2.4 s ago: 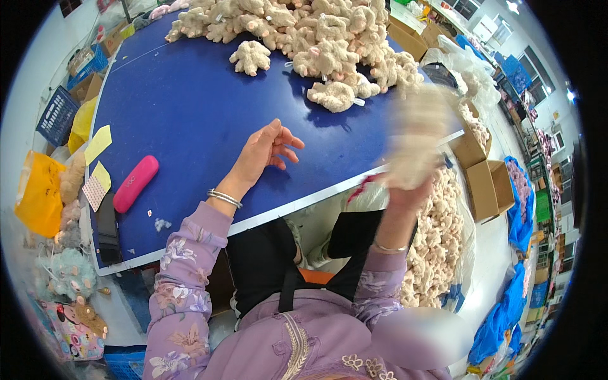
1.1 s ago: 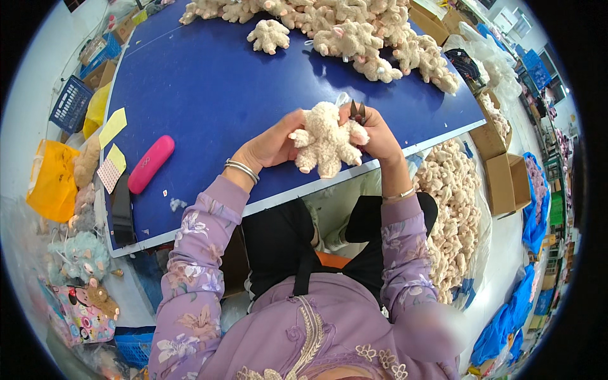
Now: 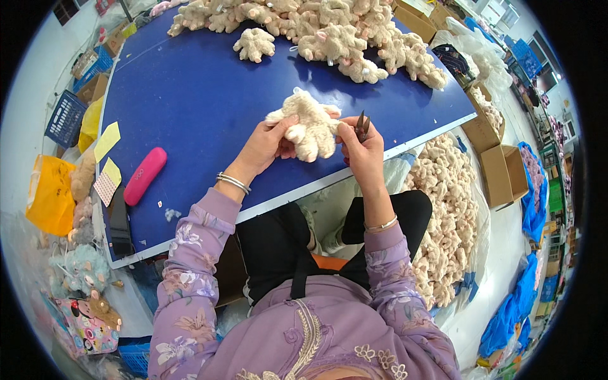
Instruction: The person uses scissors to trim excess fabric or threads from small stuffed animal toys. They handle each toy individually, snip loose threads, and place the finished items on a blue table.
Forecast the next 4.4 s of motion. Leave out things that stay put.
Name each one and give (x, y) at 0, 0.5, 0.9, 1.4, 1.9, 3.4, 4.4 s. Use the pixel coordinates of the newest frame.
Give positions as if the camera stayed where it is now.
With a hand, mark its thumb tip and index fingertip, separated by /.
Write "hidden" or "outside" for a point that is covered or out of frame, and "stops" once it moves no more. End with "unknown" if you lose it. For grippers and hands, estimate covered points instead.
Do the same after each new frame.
small thread snips with pink cord: (362, 127) (367, 125) (348, 136) (338, 142) (332, 143) (323, 161) (394, 119)
cream plush toy: (307, 124) (318, 127) (303, 110) (295, 114) (291, 118) (285, 119) (535, 236)
left hand: (294, 122)/(302, 125) (303, 138)/(312, 136) (284, 118)/(296, 116) (296, 118)/(305, 110) (289, 119)/(303, 110) (280, 111)/(289, 104) (300, 119)/(307, 128)
right hand: (342, 126)/(340, 125) (350, 122)/(343, 122) (326, 136)/(337, 133) (318, 137)/(327, 133) (316, 143)/(326, 138) (306, 160)/(319, 158) (386, 114)/(380, 118)

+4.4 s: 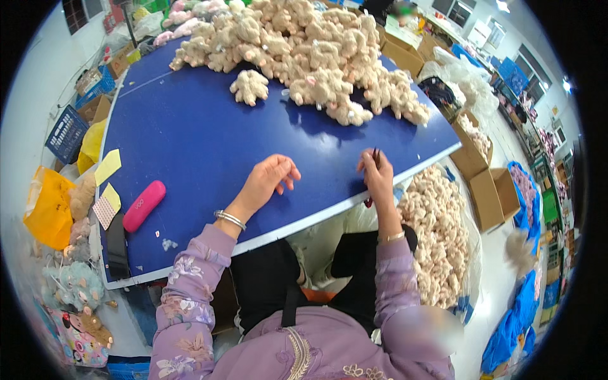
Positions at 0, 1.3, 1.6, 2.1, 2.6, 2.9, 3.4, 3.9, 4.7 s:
small thread snips with pink cord: (376, 158) (394, 146) hidden hidden hidden hidden hidden (358, 197) (391, 200)
cream plush toy: hidden hidden hidden (355, 171) (355, 171) (355, 171) (348, 169) (339, 208) (334, 200)
cream plush toy: (250, 86) (250, 86) (247, 139) (246, 182) stops
bunch of cream plush toys: (228, 49) (200, 58) (234, 83) (241, 108) (240, 130) (239, 129) (250, 119) stops
left hand: (287, 161)/(294, 169) (248, 63)/(243, 64) (265, 83)/(254, 86) (268, 56)/(264, 51) (247, 57)/(243, 61) (266, 69)/(258, 67) (308, 154)/(318, 139) (338, 194)/(337, 177) (333, 176)/(337, 182)
right hand: (368, 153)/(363, 157) (398, 148)/(391, 156) (394, 141)/(387, 143) (402, 149)/(400, 144) (399, 156)/(399, 151) (393, 147)/(396, 142) (357, 167)/(367, 159) (349, 201)/(348, 187) (373, 196)/(369, 198)

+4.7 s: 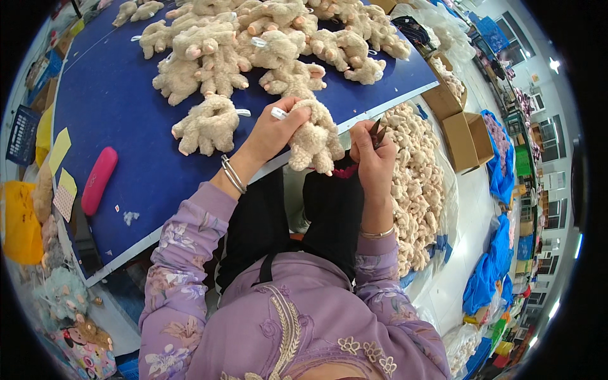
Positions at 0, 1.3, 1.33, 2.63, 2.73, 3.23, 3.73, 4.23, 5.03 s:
small thread snips with pink cord: (376, 135) (412, 132) (410, 131) (350, 155) (345, 157) (385, 151) (419, 147) (335, 103) hidden
cream plush toy: (313, 136) (316, 126) (315, 126) (319, 132) (321, 134) (332, 129) (433, 100) hidden hidden
cream plush toy: (294, 79) (294, 79) (294, 79) (294, 79) (294, 79) (294, 79) (294, 79) (315, 93) (381, 113)
left hand: (308, 109)/(312, 115) (307, 113)/(307, 100) (308, 113)/(306, 99) (302, 112)/(304, 103) (298, 105)/(303, 104) (312, 116)/(311, 118) (279, 82)/(282, 85) (289, 93)/(285, 85) (279, 77)/(274, 71)
right hand: (356, 131)/(351, 132) (401, 117)/(379, 121) (403, 119)/(380, 123) (358, 139)/(359, 131) (329, 149)/(342, 122) (346, 130)/(338, 138) (433, 134)/(422, 132) (321, 110)/(331, 102) (411, 128)/(404, 113)

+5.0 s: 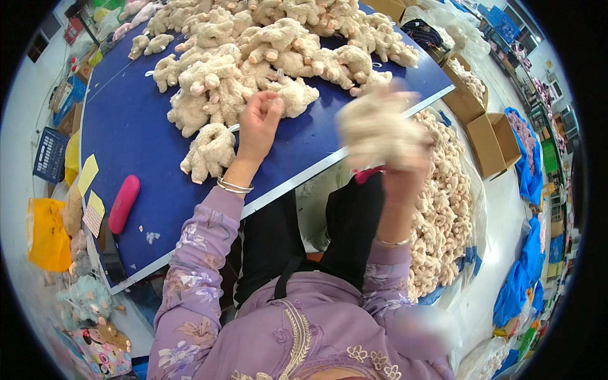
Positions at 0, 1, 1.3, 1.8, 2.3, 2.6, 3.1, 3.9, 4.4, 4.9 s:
small thread snips with pink cord: hidden (331, 124) (375, 110) (328, 139) (322, 160) (319, 161) (311, 146) (335, 117) (358, 119) (379, 122)
cream plush toy: (293, 96) (310, 143) (304, 106) (312, 103) (294, 112) (286, 103) (286, 104) (303, 117) (543, 218) hidden
cream plush toy: (375, 82) (375, 82) (375, 82) (375, 82) (375, 82) (375, 82) (375, 82) (375, 82) (379, 89) (342, 112)
left hand: (282, 104)/(278, 97) (304, 125)/(306, 123) (292, 112)/(298, 104) (299, 111)/(306, 102) (294, 111)/(300, 101) (288, 102)/(292, 96) (293, 107)/(294, 99) (310, 121)/(311, 115) (307, 114)/(310, 132) (312, 120)/(311, 108)
right hand: (415, 143)/(408, 127) (326, 134)/(315, 116) (353, 103)/(350, 107) (309, 133)/(315, 127) (312, 154)/(311, 146) (299, 151)/(311, 144) (293, 136)/(304, 136) (326, 115)/(326, 117) (383, 85)/(396, 83) (363, 125)/(362, 97)

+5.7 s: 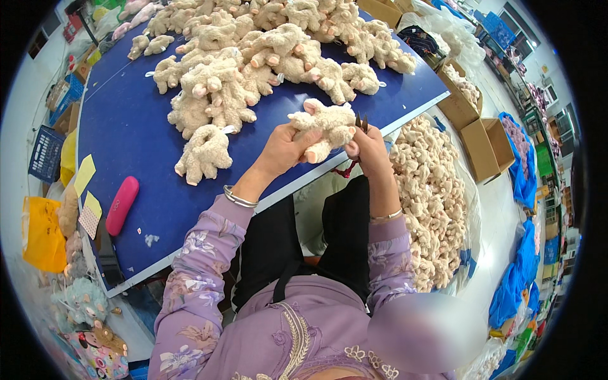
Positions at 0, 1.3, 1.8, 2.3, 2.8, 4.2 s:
small thread snips with pink cord: (362, 124) (337, 134) (343, 138) (341, 127) hidden hidden
cream plush toy: (325, 128) (324, 142) (327, 141) (329, 140) (327, 142) hidden
left hand: (318, 133)/(321, 140) (316, 142)/(314, 127) (319, 141)/(316, 135) (318, 132)/(316, 130) (315, 129)/(308, 129) (292, 110)/(293, 124)
right hand: (347, 127)/(345, 135) (324, 136)/(327, 125) (331, 150)/(331, 129) (338, 136)/(334, 130) (330, 139)/(338, 143) (414, 104)/(409, 93)

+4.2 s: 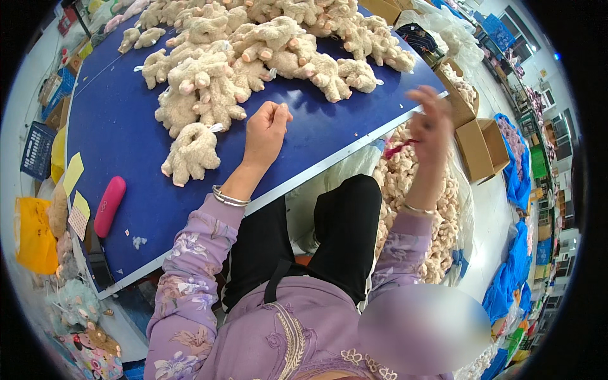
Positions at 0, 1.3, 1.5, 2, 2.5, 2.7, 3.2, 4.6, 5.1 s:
small thread snips with pink cord: hidden (360, 132) (450, 142) (373, 91) (367, 115) (373, 117) (410, 127) hidden (360, 119)
cream plush toy: (328, 77) (311, 123) (484, 93) hidden hidden hidden hidden hidden hidden
cream plush toy: (357, 74) (357, 74) (357, 74) (342, 80) (324, 117) (328, 114) (541, 175) hidden hidden
cream plush toy: (192, 152) (192, 152) (192, 152) (192, 152) (192, 152) (192, 152) (192, 152) (309, 136) (312, 137)
left hand: (285, 106)/(286, 121) (298, 113)/(303, 110) (289, 106)/(295, 106) (296, 110)/(293, 100) (308, 121)/(312, 119) (310, 125)/(313, 117) (312, 128)/(317, 124) (295, 145)/(295, 121) (300, 147)/(301, 125)
right hand: (415, 105)/(409, 93) (344, 129)/(341, 125) (458, 127)/(444, 108) (354, 92)/(354, 88) (354, 114)/(346, 114) (360, 115)/(352, 111) (423, 114)/(408, 106) (354, 112)/(349, 110) (343, 115)/(338, 116)

